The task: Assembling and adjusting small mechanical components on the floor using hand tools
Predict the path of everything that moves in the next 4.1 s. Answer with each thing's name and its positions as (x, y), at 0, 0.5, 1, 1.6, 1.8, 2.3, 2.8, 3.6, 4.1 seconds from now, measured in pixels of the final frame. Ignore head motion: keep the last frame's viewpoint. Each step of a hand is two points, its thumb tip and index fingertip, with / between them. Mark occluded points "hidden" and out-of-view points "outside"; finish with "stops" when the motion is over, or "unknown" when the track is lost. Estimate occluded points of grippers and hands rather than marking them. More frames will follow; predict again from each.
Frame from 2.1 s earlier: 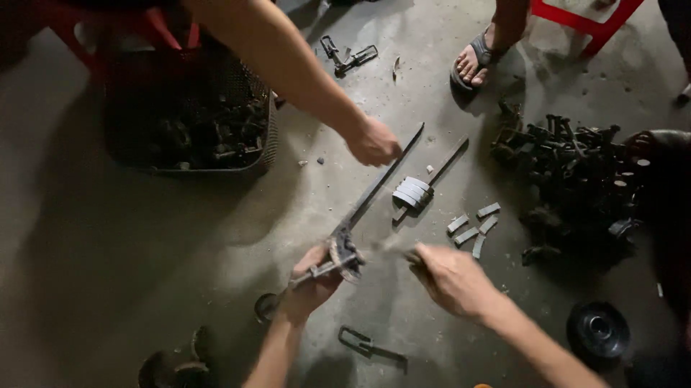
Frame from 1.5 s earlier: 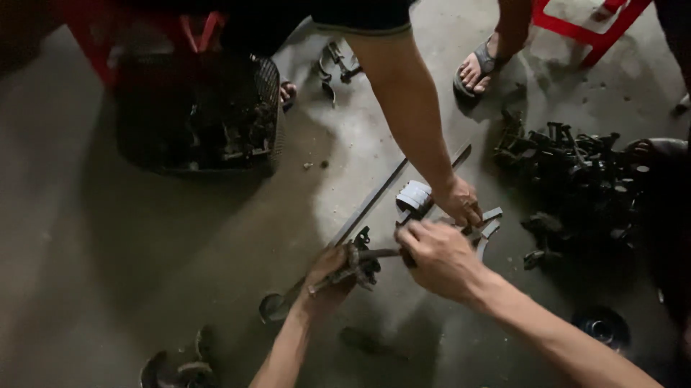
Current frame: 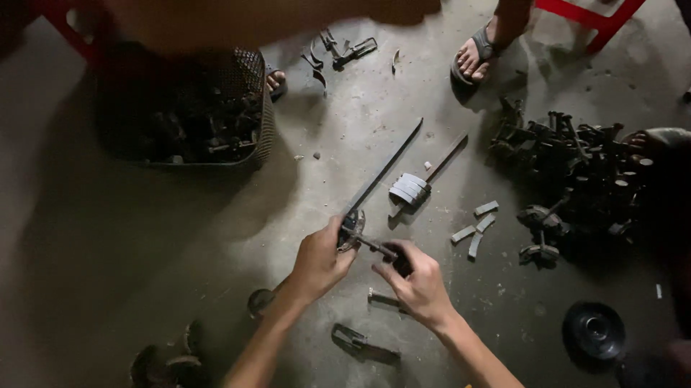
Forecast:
curved metal shoe with bolt clamp: (352, 232) (353, 242) (328, 249) (354, 259) (356, 258) (362, 260) (367, 264) (318, 270) (313, 266)
long bolt clamp with shiny head: (389, 301) (389, 301) (413, 303) (396, 258) (399, 262) (428, 260) (408, 270) (405, 276) (412, 284)
left hand: (353, 248)/(353, 229) (356, 260)/(349, 229) (354, 257)/(340, 242) (353, 273)/(349, 255) (357, 271)/(353, 255) (363, 275)/(357, 257) (361, 273)/(357, 261) (303, 266)/(338, 264) (288, 255)/(330, 266)
right hand: (381, 261)/(380, 252) (384, 261)/(379, 261) (413, 314)/(418, 306) (405, 258)/(397, 237) (413, 261)/(403, 244) (412, 261)/(410, 237) (419, 269)/(409, 243) (402, 285)/(406, 268) (413, 296)/(420, 280)

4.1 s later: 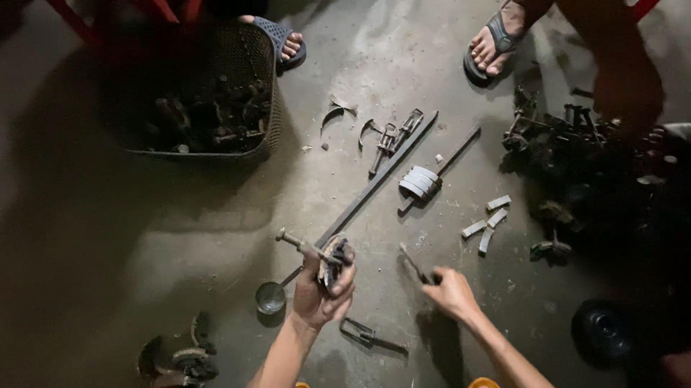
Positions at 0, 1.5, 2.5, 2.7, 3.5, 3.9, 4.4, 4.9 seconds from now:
curved metal shoe with bolt clamp: (330, 260) (354, 253) (349, 261) (355, 261) (352, 236) (366, 228) (362, 238) (321, 239)
long bolt clamp with shiny head: (425, 277) (407, 254) (453, 256) (410, 252) (421, 294) stops
dark bolt clamp with U-frame: (370, 338) (370, 338) (370, 338) (370, 338) (370, 338) (370, 338) (370, 338) (368, 323)
left hand: (304, 248)/(348, 261) (348, 267)/(343, 254) (335, 244)/(350, 242) (337, 250)/(354, 248) (355, 243)/(348, 226) (374, 256)/(340, 200) (359, 250)/(354, 235) (342, 239)/(332, 240)
right hand: (426, 289)/(433, 273) (394, 269)/(387, 272) (430, 251)/(429, 218) (425, 240)/(409, 226) (405, 278)/(404, 264) (395, 256)/(390, 252) (387, 259)/(381, 271) (385, 330)/(387, 325)

